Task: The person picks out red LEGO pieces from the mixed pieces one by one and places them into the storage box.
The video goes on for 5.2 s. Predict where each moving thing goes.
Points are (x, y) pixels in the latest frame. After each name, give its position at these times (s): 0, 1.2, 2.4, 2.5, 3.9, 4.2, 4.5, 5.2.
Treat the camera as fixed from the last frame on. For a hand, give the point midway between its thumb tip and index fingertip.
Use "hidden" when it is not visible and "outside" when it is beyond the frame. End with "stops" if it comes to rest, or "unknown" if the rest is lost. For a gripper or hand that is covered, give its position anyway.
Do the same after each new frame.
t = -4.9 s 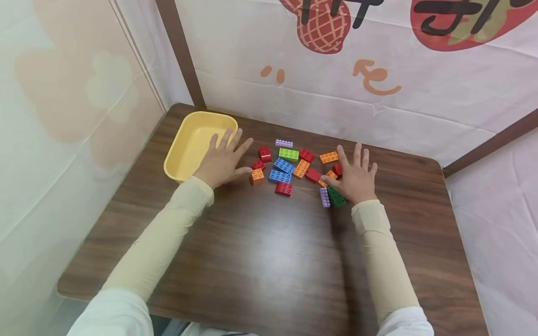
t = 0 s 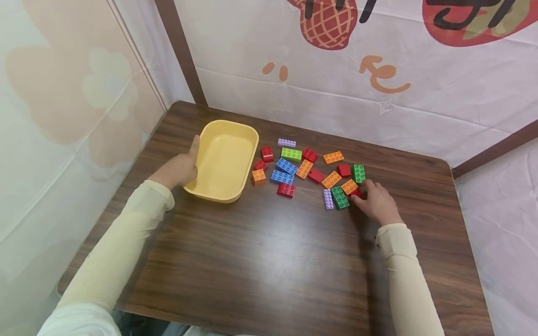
yellow plastic storage box: (222, 161) (226, 161) (240, 165) stops
small red LEGO brick: (356, 193) (347, 174) (259, 153) (253, 154) (235, 163) stops
left hand: (184, 150) (187, 152) (202, 158) stops
right hand: (345, 192) (332, 175) (248, 154) (242, 154) (224, 157) (224, 158) (224, 149) (296, 152)

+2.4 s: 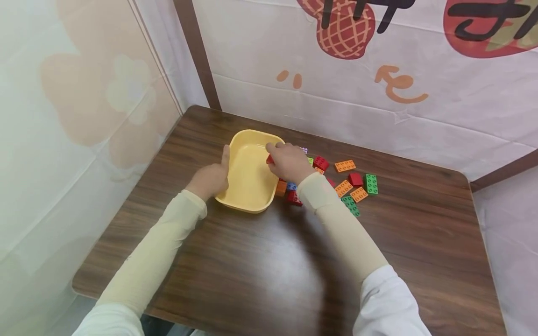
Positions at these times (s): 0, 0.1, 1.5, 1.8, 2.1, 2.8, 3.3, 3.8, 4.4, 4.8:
small red LEGO brick: (270, 160) (264, 160) (246, 168) stops
red LEGO brick: (321, 163) (321, 163) (321, 163) (321, 163) (321, 163) (321, 163) (315, 162) (318, 162) (314, 151) (285, 150)
right hand: (259, 160) (253, 160) (235, 162) (235, 163) (235, 154) (307, 160) (301, 162) (304, 163) (298, 151) (272, 150)

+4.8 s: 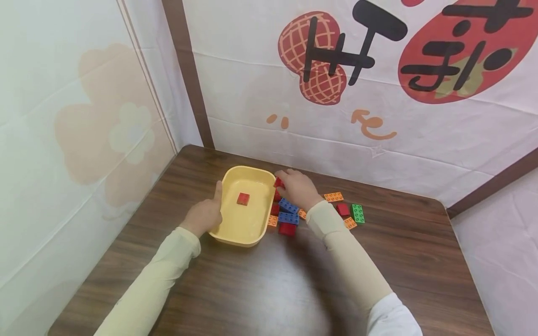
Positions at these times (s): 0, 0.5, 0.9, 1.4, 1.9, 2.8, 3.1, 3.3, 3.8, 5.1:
red LEGO brick: (278, 183) (250, 205) (246, 215) (245, 220) (246, 219) (250, 216) stops
right hand: (266, 183) (239, 207) (232, 214) (233, 218) unknown

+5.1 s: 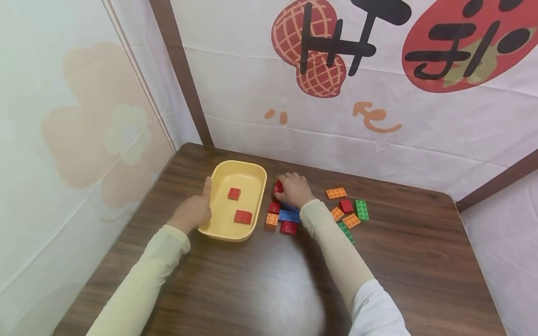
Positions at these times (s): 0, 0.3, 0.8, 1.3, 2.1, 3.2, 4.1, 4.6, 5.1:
red LEGO brick: (278, 188) (279, 184) (265, 183) (255, 183) (243, 188) hidden (251, 199) stops
right hand: (265, 186) (264, 183) (250, 182) (240, 183) (229, 190) (236, 198) (248, 176) (264, 199) (262, 206)

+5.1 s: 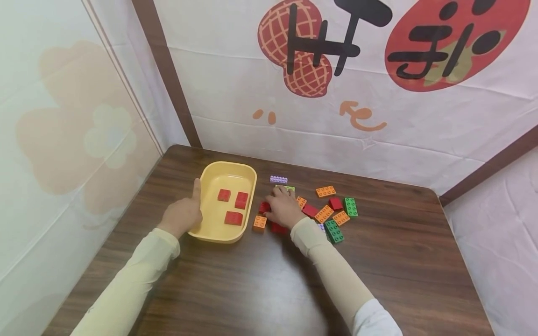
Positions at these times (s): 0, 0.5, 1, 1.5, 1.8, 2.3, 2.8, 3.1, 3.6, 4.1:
small red LEGO brick: (265, 207) (267, 202) (266, 195) (268, 194) (268, 190) (265, 186) (252, 184) (239, 183) (221, 197) (213, 210)
right hand: (253, 207) (254, 202) (254, 195) (255, 194) (255, 191) (252, 187) (239, 184) (227, 184) (211, 200) (204, 212)

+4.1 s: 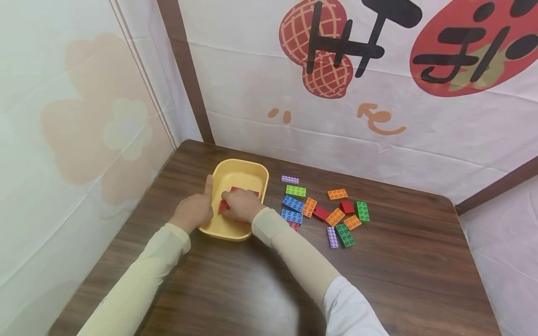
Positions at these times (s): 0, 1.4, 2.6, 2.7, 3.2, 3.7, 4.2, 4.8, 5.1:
red LEGO brick: (321, 213) (321, 213) (321, 211) (321, 211) (321, 210) (320, 207) (311, 202) (299, 194) (293, 190)
right hand: (215, 208) (251, 190) (306, 211) (306, 211) (305, 209) (304, 206) (295, 203) (283, 193) (278, 191)

